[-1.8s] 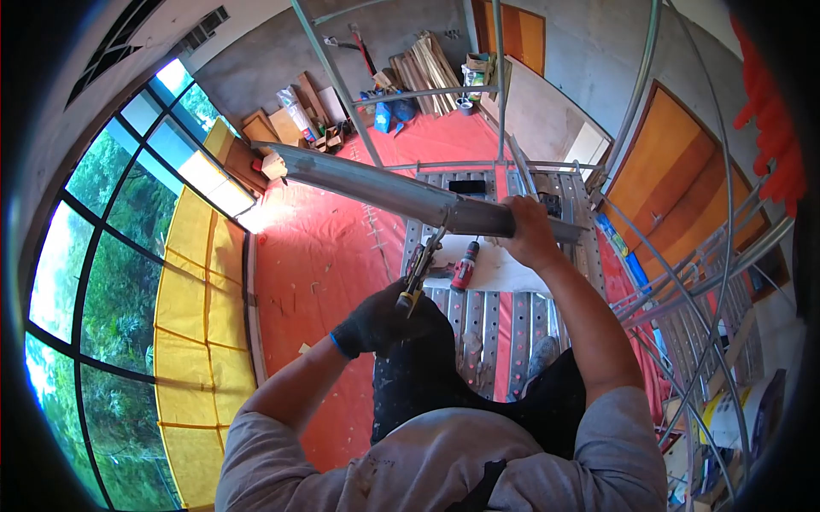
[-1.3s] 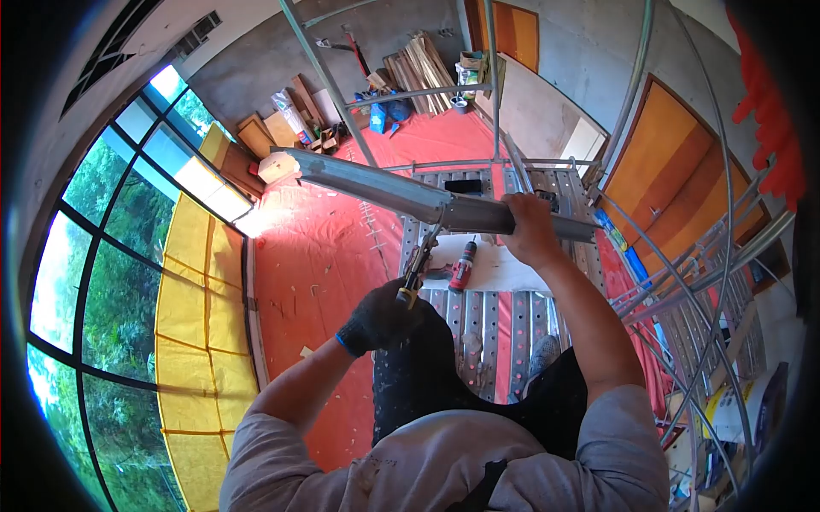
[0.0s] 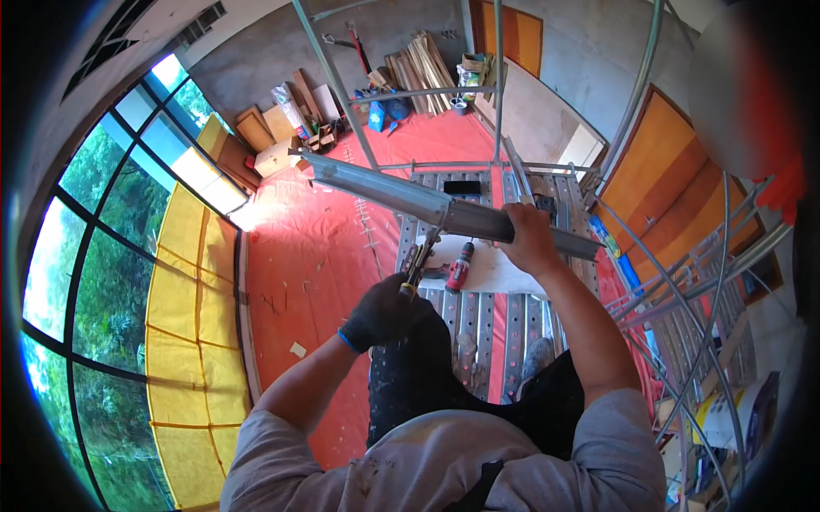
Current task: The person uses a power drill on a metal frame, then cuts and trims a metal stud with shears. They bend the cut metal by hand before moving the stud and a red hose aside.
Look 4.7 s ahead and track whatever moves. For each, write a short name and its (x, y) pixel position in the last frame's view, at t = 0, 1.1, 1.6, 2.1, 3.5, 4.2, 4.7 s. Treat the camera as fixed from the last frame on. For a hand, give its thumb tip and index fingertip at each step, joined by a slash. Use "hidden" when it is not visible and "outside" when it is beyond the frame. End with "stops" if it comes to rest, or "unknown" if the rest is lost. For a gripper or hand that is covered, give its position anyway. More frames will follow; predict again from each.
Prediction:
long grey metal stud: (464, 216) (556, 228) (548, 232) (548, 235) (555, 235) (604, 259) (604, 252)
yellow-handled metal shears: (418, 264) (494, 266) (487, 272) (482, 274) (497, 264) (559, 287) (553, 271)
left hand: (421, 306)/(414, 287) (475, 315)/(486, 307) (487, 298)/(493, 293) (484, 294)/(494, 290) (486, 309)/(505, 290) (554, 320)/(561, 313) (561, 293)/(556, 298)
right hand: (500, 239)/(502, 211) (569, 240)/(569, 218) (558, 243)/(555, 221) (560, 245)/(554, 220) (560, 253)/(563, 226) (608, 268)/(606, 250) (605, 262)/(609, 242)

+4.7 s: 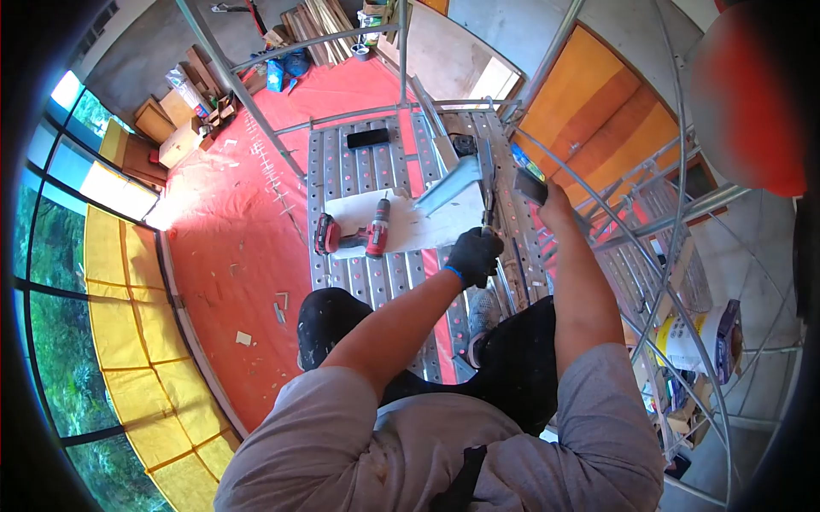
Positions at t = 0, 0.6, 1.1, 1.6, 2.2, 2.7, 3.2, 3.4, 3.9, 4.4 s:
long grey metal stud: (541, 195) (547, 186) (542, 183) (549, 177) (526, 179) (525, 201) (537, 203) (538, 202) (539, 216) (550, 213)
short metal stud offcut: (448, 187) (448, 187) (448, 187) (448, 187) (448, 187) (448, 187) (407, 159) (400, 147) (364, 162) (372, 180)
yellow-handled metal shears: (488, 228) (457, 239) (441, 205) (363, 277) (363, 286) stops
left hand: (500, 250)/(494, 256) (458, 277)/(451, 277) (436, 253)/(442, 232) (353, 296)/(347, 272) (390, 232)/(387, 220) (414, 205)/(411, 207) (394, 154)/(391, 158) (400, 143)/(397, 147) (394, 190)/(394, 184) (389, 221)/(388, 212)
right hand: (544, 205)/(545, 183) (530, 186)/(551, 170) (523, 168)/(544, 156) (535, 151)/(550, 143) (539, 138)/(543, 151) (578, 160)/(571, 168) (593, 167)/(590, 179) (597, 172)/(591, 179) (620, 178)/(611, 172) (616, 172)/(598, 152)

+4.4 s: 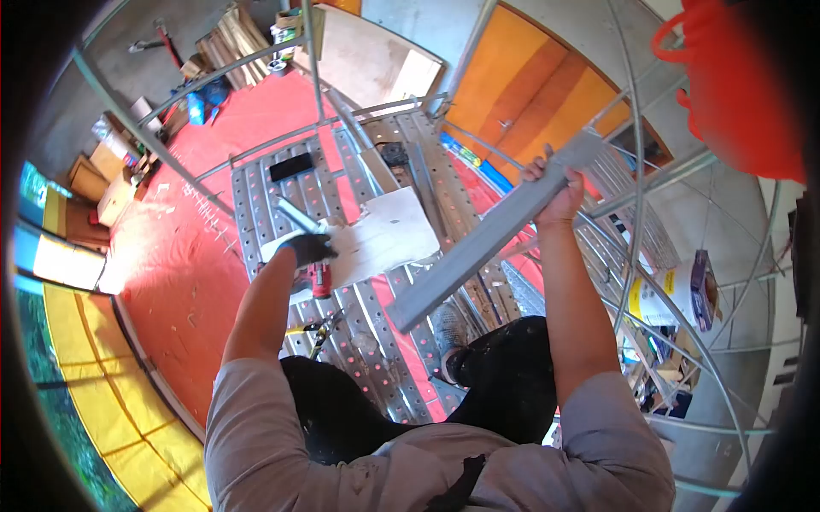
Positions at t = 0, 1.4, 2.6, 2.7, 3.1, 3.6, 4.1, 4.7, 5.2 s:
long grey metal stud: (502, 225) (406, 191) (409, 188) (420, 186) (466, 200) (436, 185) (413, 142) hidden hidden
short metal stud offcut: (301, 219) (389, 249) (393, 240) (400, 224) (307, 219) (306, 208) (306, 208) hidden hidden
left hand: (329, 257)/(326, 247) (343, 208)/(362, 198) (403, 270)/(385, 228) (404, 259)/(394, 238) (305, 223)/(305, 222) (331, 210)/(323, 209) (366, 248)/(359, 229) unknown
right hand: (572, 169)/(547, 148) (386, 229)/(385, 182) (388, 212)/(395, 165) (396, 205)/(404, 162) (447, 166)/(464, 156) (427, 152)/(439, 160) (396, 141)/(410, 136) unknown

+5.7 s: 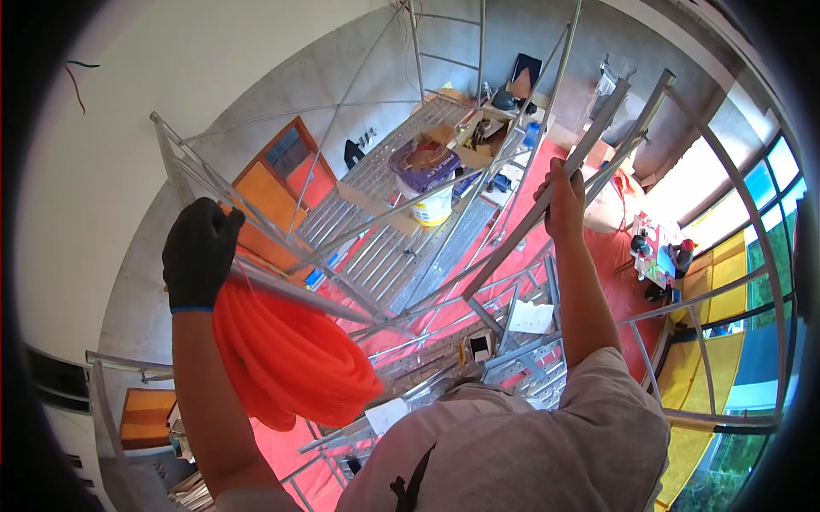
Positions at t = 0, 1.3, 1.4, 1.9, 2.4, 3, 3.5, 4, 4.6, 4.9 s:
long grey metal stud: (553, 189) (583, 415) (579, 425) (569, 457) (569, 464) (579, 475) (597, 480) (590, 486) (576, 478) (574, 465)
left hand: (236, 214)/(216, 224) (234, 209)/(213, 205) (232, 206)/(212, 203) (231, 201)/(210, 197) (236, 213)/(216, 204) (229, 198)/(212, 172) (224, 202)/(205, 171) (227, 214)/(205, 180) (224, 195)/(202, 176) (227, 193)/(206, 191)
right hand: (554, 162)/(554, 165) (574, 407)/(591, 405) (573, 414)/(589, 413) (564, 445)/(577, 444) (562, 457)/(574, 460) (566, 474)/(580, 478) (587, 484)/(595, 483) (577, 489)/(578, 492) (560, 483)/(560, 484) (561, 473)/(561, 475)

